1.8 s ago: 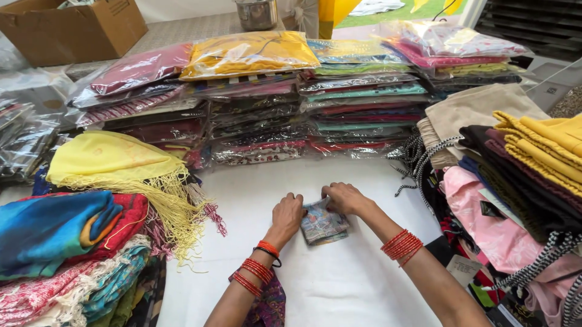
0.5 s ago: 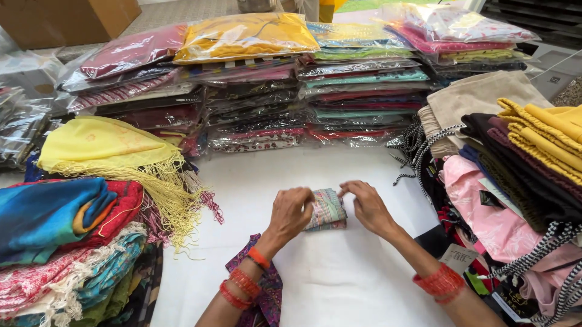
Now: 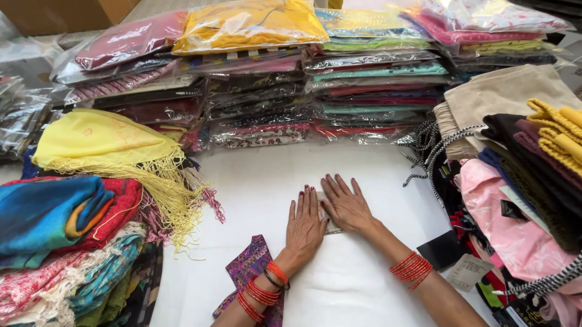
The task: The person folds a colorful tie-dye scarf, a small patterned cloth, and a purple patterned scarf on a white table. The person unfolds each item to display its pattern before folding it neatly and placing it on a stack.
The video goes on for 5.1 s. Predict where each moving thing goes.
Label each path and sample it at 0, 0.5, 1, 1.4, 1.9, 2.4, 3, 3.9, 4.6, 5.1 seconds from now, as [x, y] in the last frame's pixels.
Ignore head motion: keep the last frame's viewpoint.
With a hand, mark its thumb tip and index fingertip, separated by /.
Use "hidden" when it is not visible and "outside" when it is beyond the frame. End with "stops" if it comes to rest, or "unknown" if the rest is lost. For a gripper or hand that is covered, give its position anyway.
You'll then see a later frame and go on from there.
small folded gray pastel patterned cloth: [327, 216] [323, 212] [321, 222] [312, 218] [325, 231] [336, 227] [294, 214] [186, 249] [189, 278] [189, 278]
purple patterned scarf: [249, 272] [249, 272] [249, 272] [249, 272] [249, 272] [249, 272] [249, 272] [249, 272] [273, 303] [301, 266]
left hand: [326, 219]/[311, 191] [323, 228]/[306, 202] [322, 228]/[306, 201] [325, 233]/[308, 201] [318, 213]/[299, 190] [318, 225]/[307, 195] [273, 212]/[281, 190] [214, 256]/[193, 240] [300, 235]/[290, 232] [323, 246]/[305, 224]
right hand: [321, 203]/[322, 181] [329, 194]/[337, 173] [321, 189]/[334, 166] [317, 212]/[321, 187] [346, 200]/[353, 176] [363, 187]/[357, 175] [364, 185]/[355, 177] [353, 196]/[348, 185] [283, 309]/[290, 266] [323, 244]/[315, 242]

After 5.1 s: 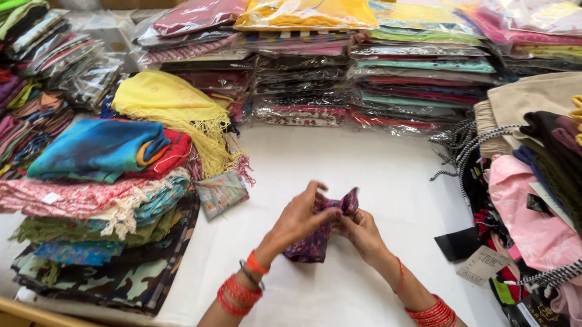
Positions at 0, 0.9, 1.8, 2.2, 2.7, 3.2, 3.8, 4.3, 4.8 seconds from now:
purple patterned scarf: [316, 233] [338, 196] [367, 166] [373, 186] [365, 215] [369, 220] [371, 174] [377, 141] [337, 229]
left hand: [338, 212]/[325, 190] [298, 167]/[297, 168] [308, 110]/[306, 109] [315, 127]/[312, 121] [326, 198]/[326, 193] [353, 234]/[353, 216] [292, 98]/[302, 90] [264, 11]/outside [289, 130]/[298, 126]
right hand: [339, 217]/[332, 214] [381, 195]/[376, 185] [466, 145]/[457, 144] [452, 140]/[456, 134] [388, 233]/[386, 222] [390, 230]/[392, 225] [480, 139]/[477, 121] outside [508, 140]/[501, 137]

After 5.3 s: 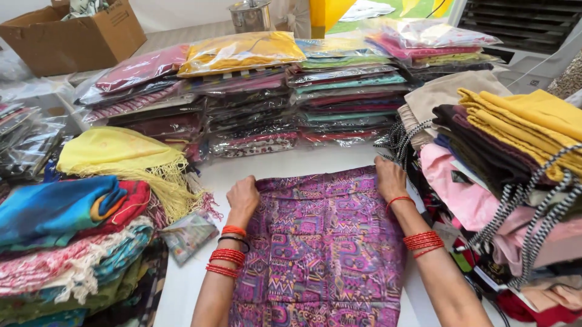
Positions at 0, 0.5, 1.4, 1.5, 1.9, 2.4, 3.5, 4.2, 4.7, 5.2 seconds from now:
purple patterned scarf: [320, 250] [315, 224] [316, 234] [316, 234] [327, 232] [331, 249] [313, 227] [317, 222] [320, 218] [316, 222]
left hand: [250, 187]/[251, 184] [239, 178]/[240, 168] outside/[270, 313] [270, 319]/[269, 310] outside/[286, 322] [296, 305]/[291, 299] [245, 173]/[246, 170] [239, 162]/[237, 161] [247, 167]/[254, 155] [289, 183]/[280, 169]
right hand: [383, 168]/[378, 164] [368, 152]/[364, 146] outside/[373, 307] [382, 320]/[376, 296] [440, 265]/[428, 254] [471, 312]/[447, 289] [319, 204]/[316, 187] [368, 155]/[372, 153] [364, 152]/[365, 143] [320, 177]/[326, 162]

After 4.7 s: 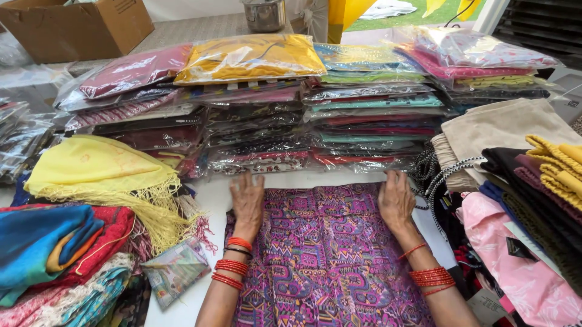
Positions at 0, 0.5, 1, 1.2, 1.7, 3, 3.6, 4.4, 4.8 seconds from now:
purple patterned scarf: [327, 259] [323, 261] [328, 265] [331, 271] [332, 287] [332, 296] [340, 293] stops
left hand: [248, 192]/[256, 179] [294, 214]/[285, 196] [263, 203]/[257, 186] [263, 206]/[257, 186] [315, 274]/[292, 239] outside outside outside outside
right hand: [383, 185]/[385, 174] [330, 209]/[337, 191] [374, 196]/[388, 177] [374, 198]/[387, 176] [331, 264]/[338, 236] outside/[457, 295] outside outside outside

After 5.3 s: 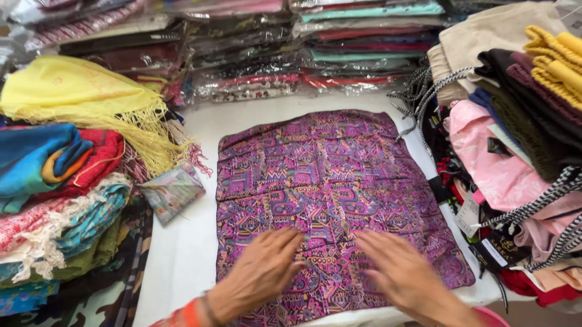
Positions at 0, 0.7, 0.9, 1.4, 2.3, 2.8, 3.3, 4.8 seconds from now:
purple patterned scarf: [329, 209] [329, 203] [322, 208] [318, 187] [314, 178] [321, 211] [327, 221] [324, 223]
left hand: [304, 268]/[299, 238] [256, 253]/[248, 218] [244, 179]/[242, 168] [244, 133]/[244, 127] [224, 102]/[221, 93] [215, 189]/[217, 188] [227, 276]/[233, 271] [290, 221]/[281, 183]
right hand: [372, 273]/[362, 238] [416, 237]/[430, 207] [375, 202]/[374, 178] [353, 124]/[352, 107] [384, 85]/[386, 79] [421, 173]/[415, 165] [453, 247]/[444, 231] [366, 186]/[375, 160]

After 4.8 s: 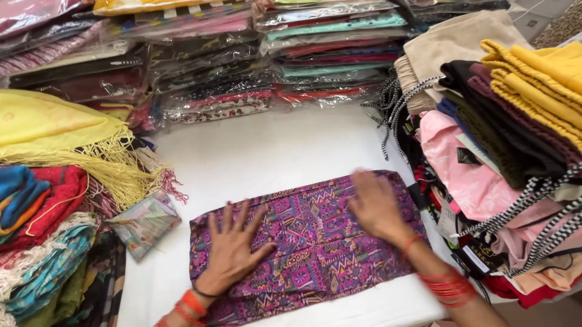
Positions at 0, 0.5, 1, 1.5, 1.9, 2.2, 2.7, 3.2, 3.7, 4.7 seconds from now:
purple patterned scarf: [309, 243] [313, 249] [309, 247] [308, 252] [320, 246] [316, 237] [322, 258] [319, 255] [315, 254] [257, 263]
left hand: [274, 245]/[262, 207] [259, 243]/[243, 204] [257, 309]/[246, 264] [237, 208]/[234, 196] [251, 205]/[247, 194] [332, 261]/[334, 254] [379, 189]/[383, 168] [392, 182]/[390, 170] [382, 167]/[387, 165] [218, 211]/[226, 207]
right hand: [348, 201]/[355, 174] [369, 201]/[385, 170] [386, 243]/[393, 209] [369, 200]/[367, 175] [381, 183]/[387, 165] [380, 187]/[390, 173] [379, 189]/[386, 170] [387, 192]/[400, 163] [416, 241]/[424, 234] [246, 319]/[241, 289]

